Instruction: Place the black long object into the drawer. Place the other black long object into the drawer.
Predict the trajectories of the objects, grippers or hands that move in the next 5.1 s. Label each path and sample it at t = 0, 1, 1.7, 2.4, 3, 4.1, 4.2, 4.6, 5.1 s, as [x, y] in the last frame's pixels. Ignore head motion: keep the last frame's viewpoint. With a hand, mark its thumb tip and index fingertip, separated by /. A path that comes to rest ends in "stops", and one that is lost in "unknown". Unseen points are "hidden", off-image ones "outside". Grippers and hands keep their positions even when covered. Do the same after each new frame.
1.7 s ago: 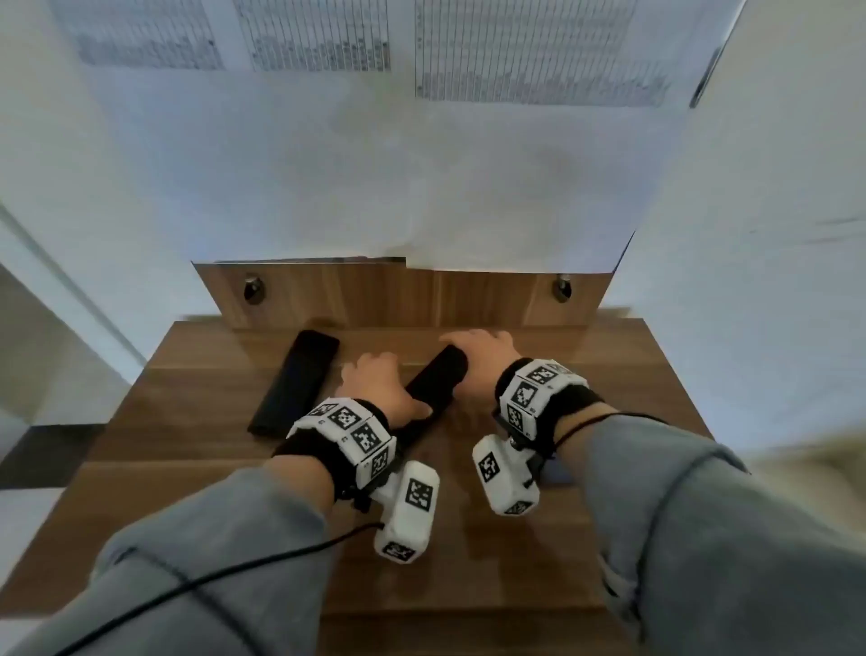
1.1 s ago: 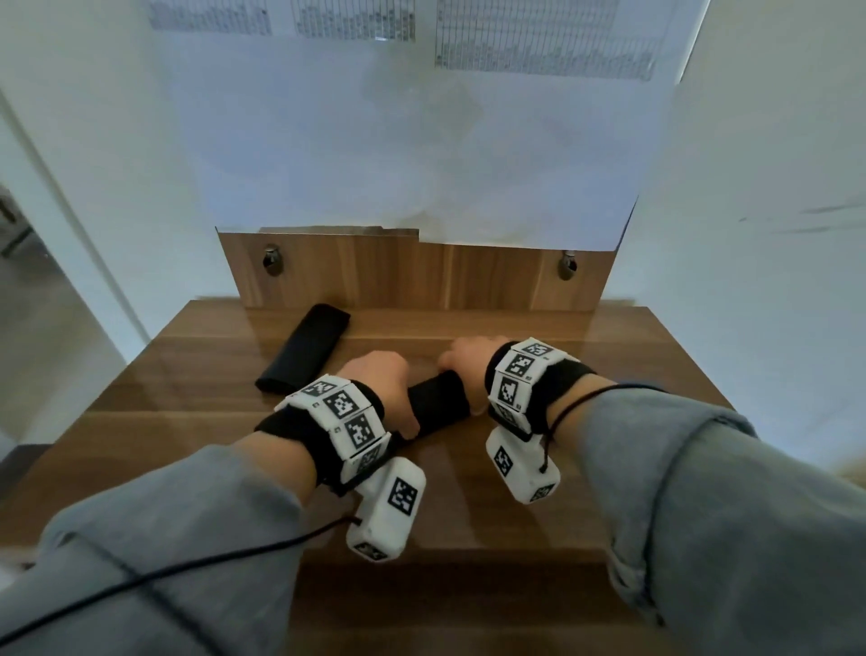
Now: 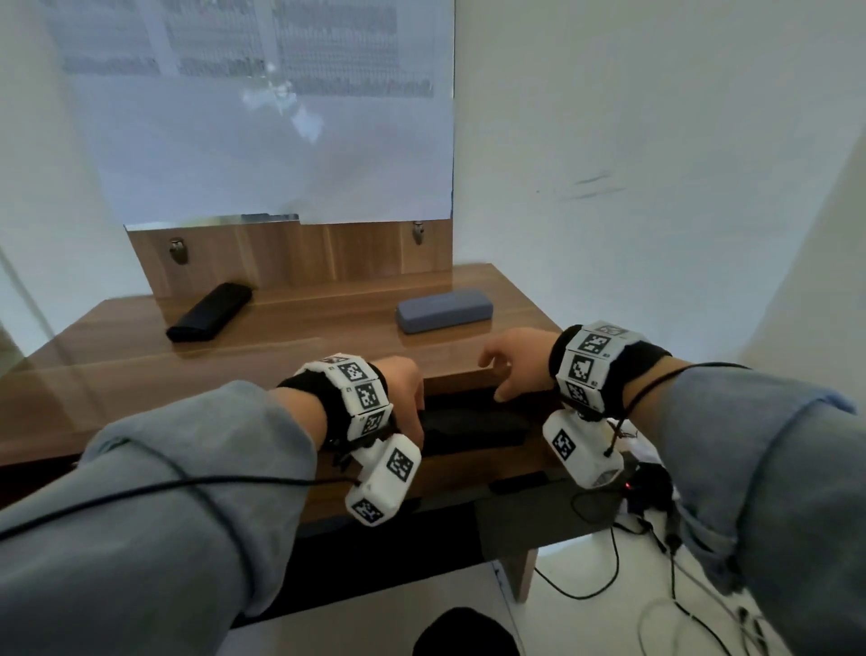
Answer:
black long case: [467, 427] [486, 448] stops
black long case: [210, 311] [210, 311] [221, 306] [250, 319] [377, 355] [498, 477] [497, 480] [495, 486] [496, 503]
left hand: [422, 441]/[418, 413] [472, 421]/[467, 408] [237, 331]/[200, 320] [255, 334]/[220, 332] [348, 367]/[338, 351] [473, 477]/[458, 455] [472, 484]/[454, 463] [469, 467]/[444, 466] [450, 421]/[429, 425]
right hand: [493, 396]/[481, 361] [476, 367]/[472, 356] [322, 349]/[322, 344] [322, 351]/[321, 341] [403, 370]/[386, 323] [529, 458]/[506, 430] [527, 456]/[504, 428] [508, 456]/[512, 461] [517, 501]/[535, 505]

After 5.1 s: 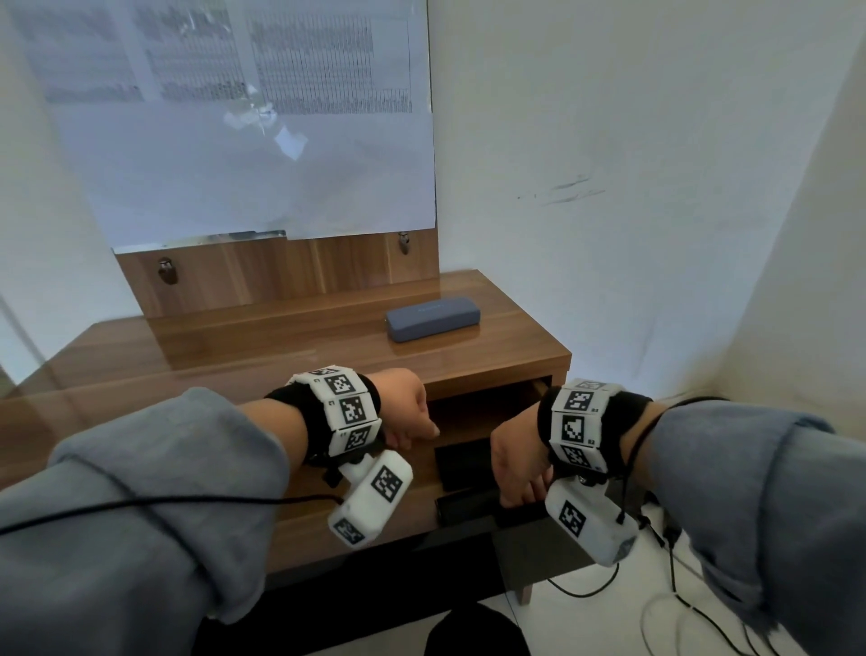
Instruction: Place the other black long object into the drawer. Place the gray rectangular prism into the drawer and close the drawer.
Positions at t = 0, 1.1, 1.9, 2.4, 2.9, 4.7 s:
black long case: [490, 506] [517, 523] stops
gray rectangular case: [433, 319] [426, 318] [385, 432] [363, 510] [368, 503] [392, 565]
left hand: [439, 427]/[420, 432] [415, 336]/[397, 316] [342, 469]/[346, 432] [315, 542]/[326, 502] [309, 540]/[321, 505] [335, 598]/[348, 546]
right hand: [507, 502]/[524, 505] [457, 327]/[439, 296] [410, 446]/[392, 410] [400, 517]/[390, 489] [389, 505]/[370, 476] [432, 487]/[416, 459]

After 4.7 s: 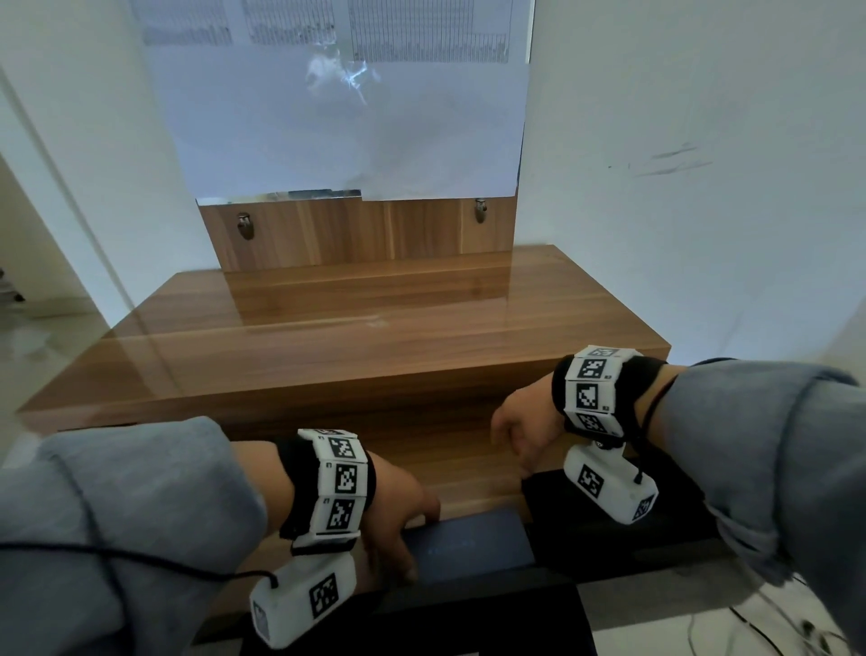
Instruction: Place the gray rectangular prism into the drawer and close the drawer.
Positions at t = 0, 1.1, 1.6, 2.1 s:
gray rectangular case: [467, 546] [424, 518] hidden hidden
wooden drawer with black front: [413, 494] [387, 525] [387, 461] [382, 431]
left hand: [411, 572]/[419, 520] [377, 571]/[397, 473] [360, 467]/[359, 362] [355, 408]/[345, 383]
right hand: [514, 474]/[492, 441] [496, 544]/[484, 516] [454, 455]/[432, 358] [439, 399]/[428, 360]

